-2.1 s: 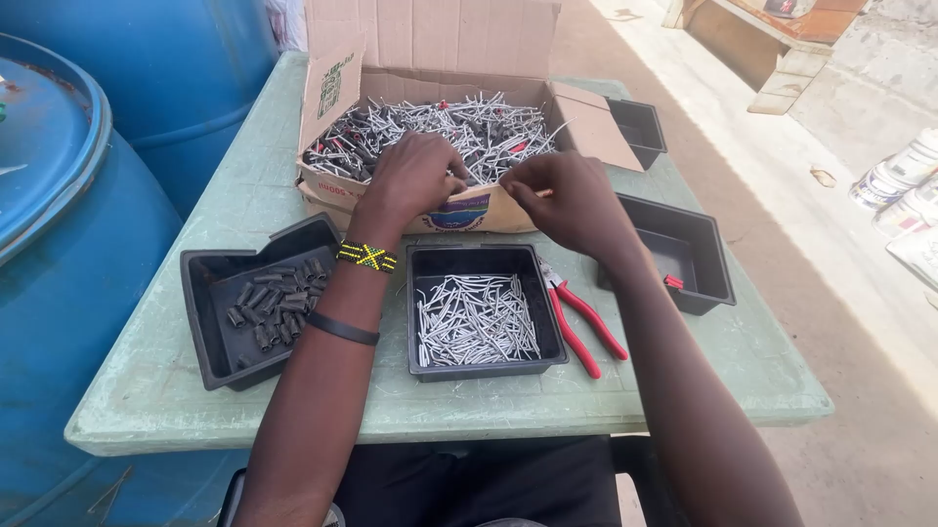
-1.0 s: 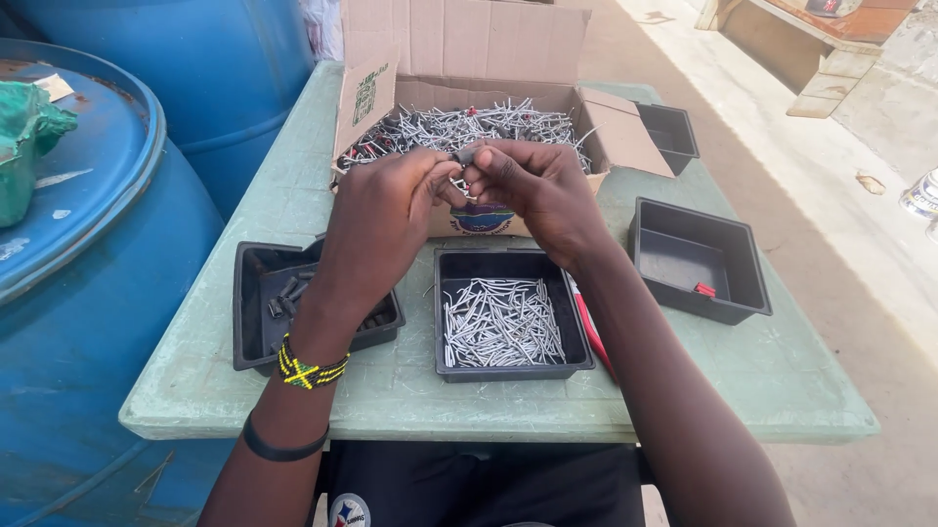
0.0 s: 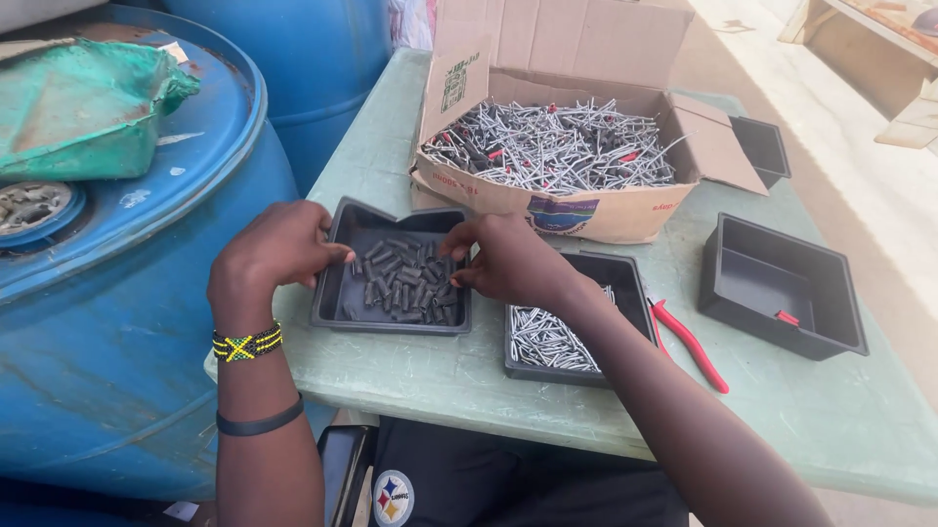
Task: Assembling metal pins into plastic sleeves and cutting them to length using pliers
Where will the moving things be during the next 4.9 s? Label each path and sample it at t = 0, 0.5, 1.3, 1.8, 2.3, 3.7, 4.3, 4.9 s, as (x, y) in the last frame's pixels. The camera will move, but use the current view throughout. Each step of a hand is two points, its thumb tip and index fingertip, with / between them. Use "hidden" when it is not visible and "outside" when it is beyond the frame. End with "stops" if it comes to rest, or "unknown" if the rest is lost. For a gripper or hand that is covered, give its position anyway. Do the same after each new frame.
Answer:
chipped black tray of black sleeves: (396, 271) (378, 294) (385, 303) stops
black plastic sleeve: hidden hidden hidden hidden hidden (619, 144) (595, 162) (538, 207)
left hand: (343, 253)/(324, 233) (355, 224)/(361, 217) (581, 190)/(605, 166) (582, 135)/(601, 127) (552, 136)/(580, 123) (591, 149)/(627, 120) (544, 179)/(574, 154) (517, 214)/(520, 213)
right hand: (457, 280)/(446, 251) (468, 320)/(443, 299) (598, 129)/(597, 138) (578, 151)/(580, 127) (624, 107)/(607, 112) (618, 155)/(618, 129) (585, 166)/(600, 155) (554, 203)/(544, 186)

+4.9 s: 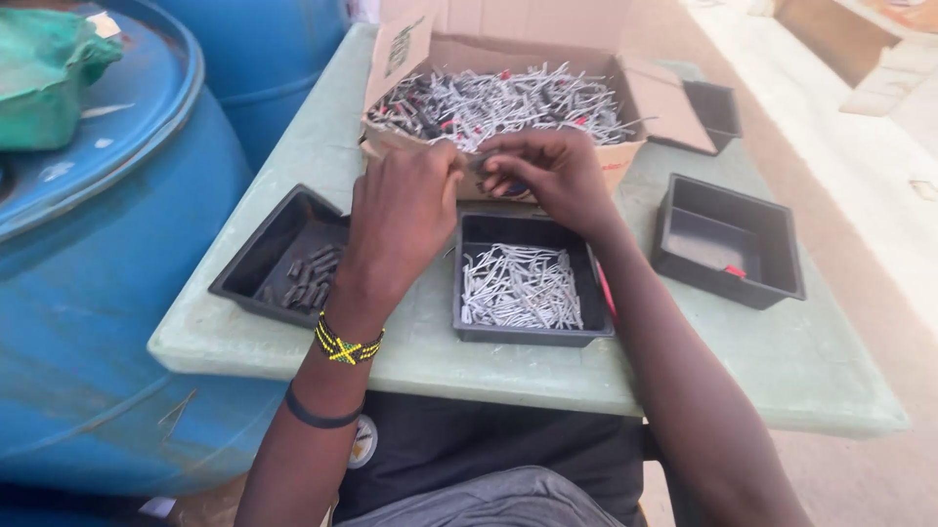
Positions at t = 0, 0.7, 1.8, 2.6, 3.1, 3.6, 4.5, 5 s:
small bunch of black plastic sleeves: hidden hidden hidden hidden hidden (545, 115) (511, 155) (514, 154)
left hand: (453, 170)/(458, 170) (378, 207)/(382, 218) (417, 177)/(424, 174) (382, 232)/(431, 220) (514, 275)/(565, 272) (521, 180)/(497, 89) (494, 175)/(491, 144) (500, 174)/(501, 150)
right hand: (491, 158)/(480, 140) (515, 138)/(497, 136) (509, 138)/(496, 124) (539, 127)/(526, 104) (573, 82)/(567, 72) (545, 111)/(545, 98) (518, 153)/(514, 132) (532, 156)/(525, 135)

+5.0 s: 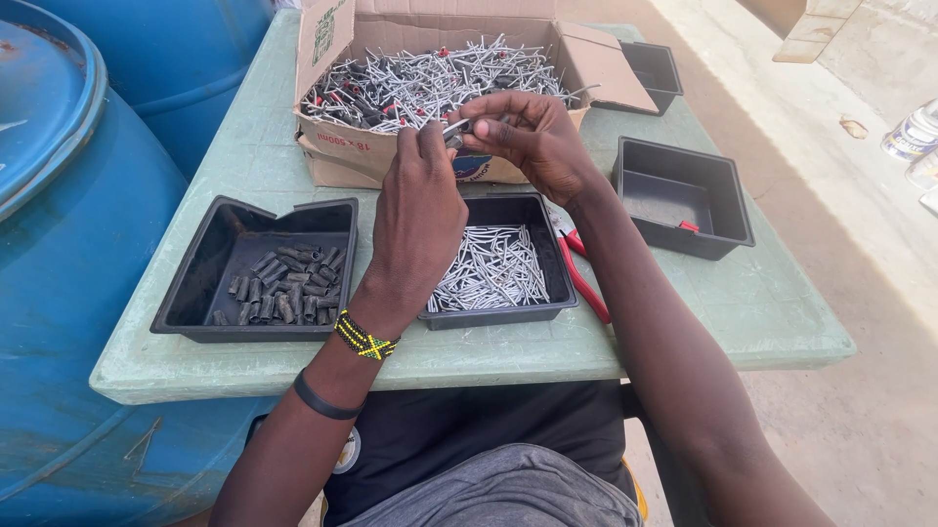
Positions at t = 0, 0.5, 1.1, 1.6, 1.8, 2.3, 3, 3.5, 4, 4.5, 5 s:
small bunch of black plastic sleeves: (459, 133) (429, 141) (425, 151) (292, 99) (276, 90) (298, 101) (342, 93) (228, 67) (352, 143) hidden hidden
silver metal pin: (454, 127) (427, 135) (427, 135) (287, 77) (270, 68) (298, 76) (328, 71) (223, 41) (346, 129) (410, 123) hidden
left hand: (447, 155)/(444, 130) (408, 149)/(417, 164) (419, 142)/(422, 137) (292, 95)/(305, 120) (275, 88)/(266, 137) (295, 101)/(298, 142) (340, 105)/(351, 131) (226, 74)/(272, 95) (344, 155)/(360, 175) (401, 143)/(410, 132) (416, 158)/(414, 149)
right hand: (477, 133)/(467, 112) (465, 147)/(447, 132) (439, 164)/(422, 128) (390, 185)/(369, 177) (321, 169)/(277, 151) (385, 178)/(376, 192) (350, 111)/(348, 93) (322, 180)/(303, 135) (359, 149)/(344, 141) (411, 133)/(392, 117) (516, 120)/(497, 103)

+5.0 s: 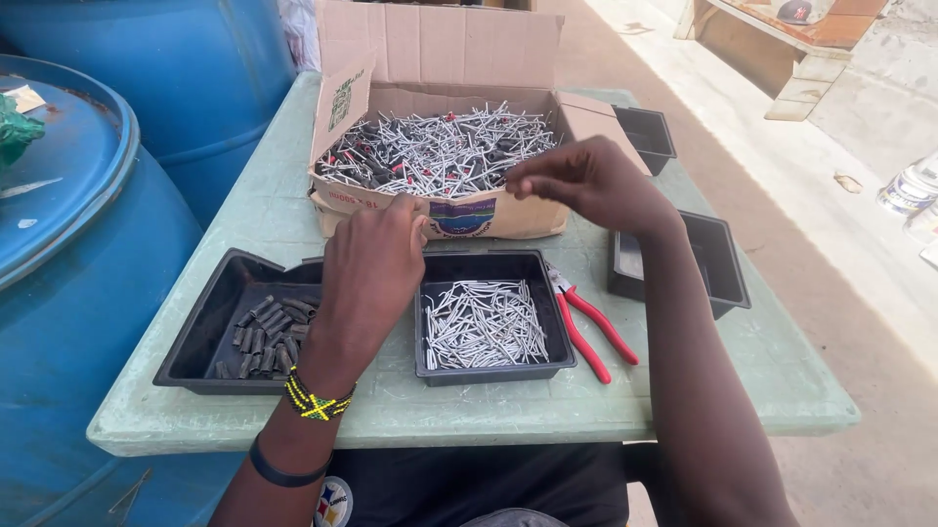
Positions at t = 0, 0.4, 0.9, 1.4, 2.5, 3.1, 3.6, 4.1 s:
left hand: (417, 220)/(416, 211) (437, 241)/(439, 230) (463, 256)/(466, 258) (468, 251)/(466, 259) (458, 231)/(467, 227) (458, 265)/(485, 266) (478, 186)/(483, 170) (497, 145)/(485, 126)
right hand: (512, 188)/(495, 171) (480, 178)/(466, 167) (461, 156)/(470, 164) (475, 141)/(469, 119) (521, 151)/(507, 139) (497, 179)/(485, 161) (496, 148)/(492, 122) (489, 147)/(497, 124)

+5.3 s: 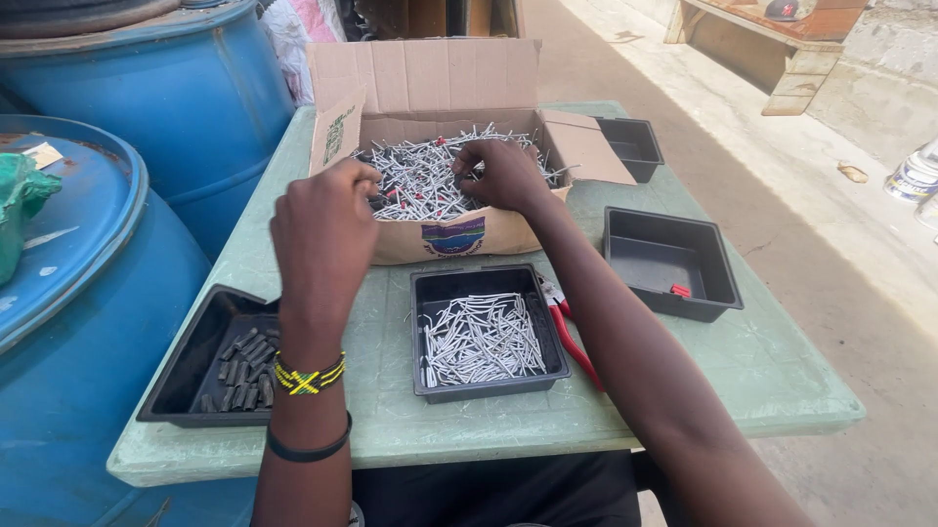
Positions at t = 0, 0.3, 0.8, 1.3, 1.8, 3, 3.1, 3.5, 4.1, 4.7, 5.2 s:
chipped black tray of black sleeves: (234, 360) (234, 360) (254, 348) (190, 404) (226, 369) (221, 387) (231, 378) stops
black plastic sleeve: (375, 202) (344, 197) hidden hidden hidden hidden hidden hidden hidden hidden hidden
black plastic sleeve: hidden hidden hidden hidden hidden hidden (460, 149) (493, 210) (473, 232) stops
left hand: (359, 189)/(379, 183) (333, 184)/(355, 181) (337, 345)/(287, 333) (274, 380)/(261, 407) (301, 292)/(259, 280) (249, 344)/(246, 323) (283, 321)/(286, 299) (490, 208)/(494, 188) (476, 235)/(472, 227) (477, 228)/(472, 228) (466, 226)/(469, 236)
right hand: (465, 183)/(457, 169) (459, 183)/(449, 179) (457, 169)/(458, 172) (456, 173)/(458, 176) (456, 171)/(457, 176) (453, 160)/(453, 166) (453, 152)/(458, 154) (502, 208)/(492, 194) (475, 252)/(469, 220) (466, 257)/(469, 218) (473, 244)/(465, 220)

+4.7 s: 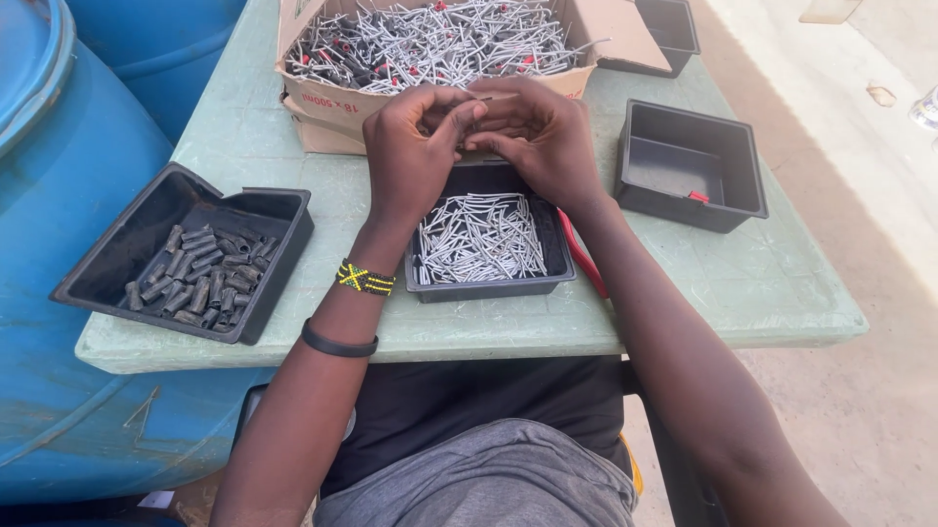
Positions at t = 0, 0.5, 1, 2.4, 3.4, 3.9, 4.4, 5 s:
black plastic sleeve: (478, 105) (476, 113) (466, 112) (458, 109) (468, 113) (413, 109) (186, 174) hidden
red plastic sleeve: hidden (470, 122) hidden (454, 112) (464, 125) (473, 125) (482, 124) (687, 65)
left hand: (481, 104)/(476, 105) (468, 104)/(471, 118) (463, 103)/(466, 105) (448, 88)/(449, 94) (457, 112)/(463, 114) (402, 109)/(425, 110) (165, 183)/(184, 157) (288, 184)/(340, 160)
right hand: (466, 142)/(472, 91) (475, 126)/(467, 96) (464, 132)/(461, 93) (471, 112)/(468, 99) (473, 138)/(467, 146) (502, 125)/(468, 122) (482, 134)/(452, 120) (682, 58)/(667, 53)

